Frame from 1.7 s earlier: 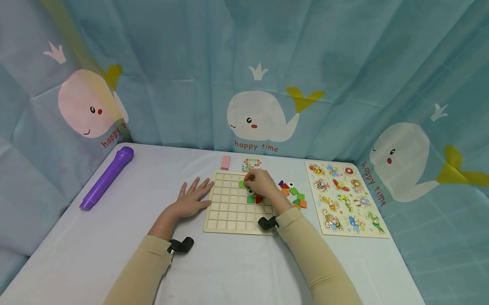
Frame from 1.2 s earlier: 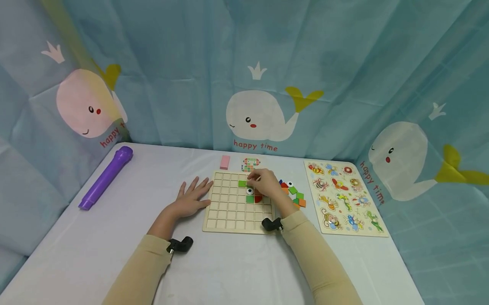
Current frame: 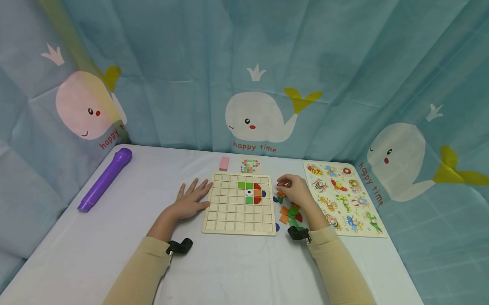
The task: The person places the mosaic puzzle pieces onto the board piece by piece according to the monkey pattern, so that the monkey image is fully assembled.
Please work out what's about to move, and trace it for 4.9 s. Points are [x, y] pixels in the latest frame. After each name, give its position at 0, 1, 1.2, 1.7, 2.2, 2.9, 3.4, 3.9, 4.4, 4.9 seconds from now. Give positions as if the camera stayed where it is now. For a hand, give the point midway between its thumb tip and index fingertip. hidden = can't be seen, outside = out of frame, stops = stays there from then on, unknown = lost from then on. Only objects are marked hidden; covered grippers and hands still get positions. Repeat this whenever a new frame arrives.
light green square tile: hidden [292, 191] [291, 191] [286, 190] [268, 184] [248, 181] [239, 183] [233, 183] stops
right hand: [272, 186] [287, 191] [286, 191] [281, 190] [266, 183] [245, 180] [235, 181] stops

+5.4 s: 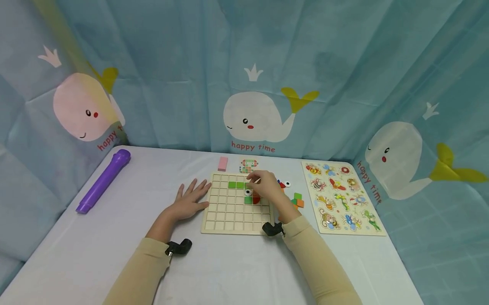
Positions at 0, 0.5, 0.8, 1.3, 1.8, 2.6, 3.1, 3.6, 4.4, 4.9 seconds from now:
red quarter-circle tile: [282, 186] [282, 186] [282, 186] [282, 186] [282, 186] [282, 186] [282, 186] [280, 186] [274, 181] [262, 178]
right hand: [242, 183] [258, 184] [263, 185] [272, 189] [277, 193] [277, 201] [278, 191] [275, 186] [268, 182] [252, 180]

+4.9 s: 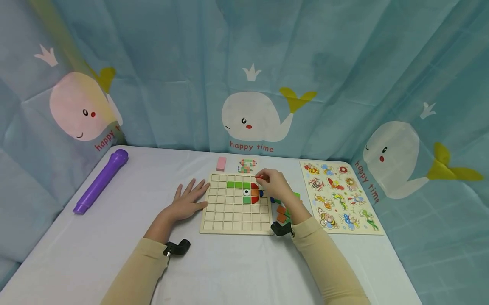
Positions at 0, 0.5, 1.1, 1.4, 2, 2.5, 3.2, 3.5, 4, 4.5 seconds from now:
red quarter-circle tile: [261, 178] [244, 177] [226, 182] stops
right hand: [251, 180] [234, 180] [220, 181] [216, 183] [218, 182] [232, 180] [255, 187] [268, 190] [274, 195] [272, 192]

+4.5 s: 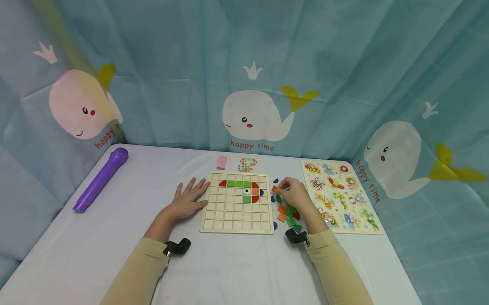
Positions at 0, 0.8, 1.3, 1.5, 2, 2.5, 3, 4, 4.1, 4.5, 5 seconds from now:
orange square tile: [276, 190] [247, 181] [227, 187] [224, 188] [221, 190] stops
blue semicircle tile: [276, 180] [276, 180] [276, 180] [276, 180] [276, 180] [276, 180] [276, 181] [275, 181] [275, 182] [274, 183] [265, 183]
right hand: [272, 192] [242, 180] [222, 186] [219, 188] [216, 189] [226, 190] [253, 186] [272, 180] [271, 181] [271, 183] [259, 184]

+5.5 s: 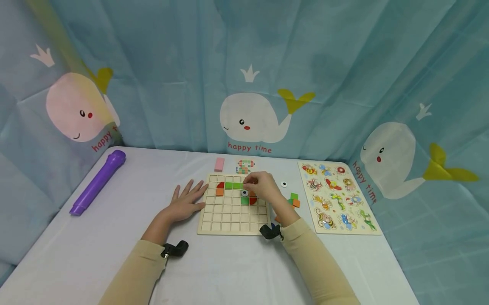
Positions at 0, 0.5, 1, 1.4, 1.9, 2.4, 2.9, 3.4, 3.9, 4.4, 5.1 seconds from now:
blue semicircle tile: [244, 186] [221, 189] [212, 192] stops
white eye tile: [284, 184] [284, 184] [284, 184] [284, 184] [284, 184] [284, 184] [284, 184] [283, 184] [283, 184] [263, 186] [238, 189]
right hand: [238, 186] [216, 187] [204, 190] [204, 192] [212, 191] [233, 186] [253, 182] [272, 180] [275, 184] [260, 186] [232, 188]

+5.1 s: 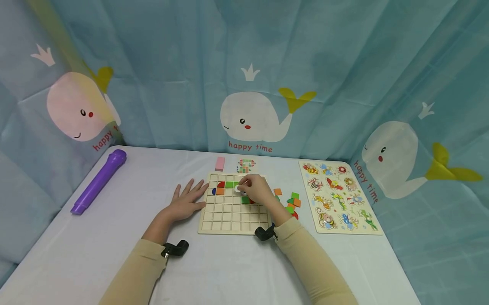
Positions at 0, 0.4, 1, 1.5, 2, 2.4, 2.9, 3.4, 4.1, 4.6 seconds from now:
white eye tile: [238, 188] [231, 190] stops
light green square tile: [295, 196] [295, 196] [295, 196] [295, 196] [293, 196] [292, 196] [290, 196] [279, 191] [254, 193] [239, 194]
right hand: [233, 187] [226, 190] [227, 190] [248, 181] [273, 183] [286, 192] [286, 197] [274, 193] [249, 192] [234, 195]

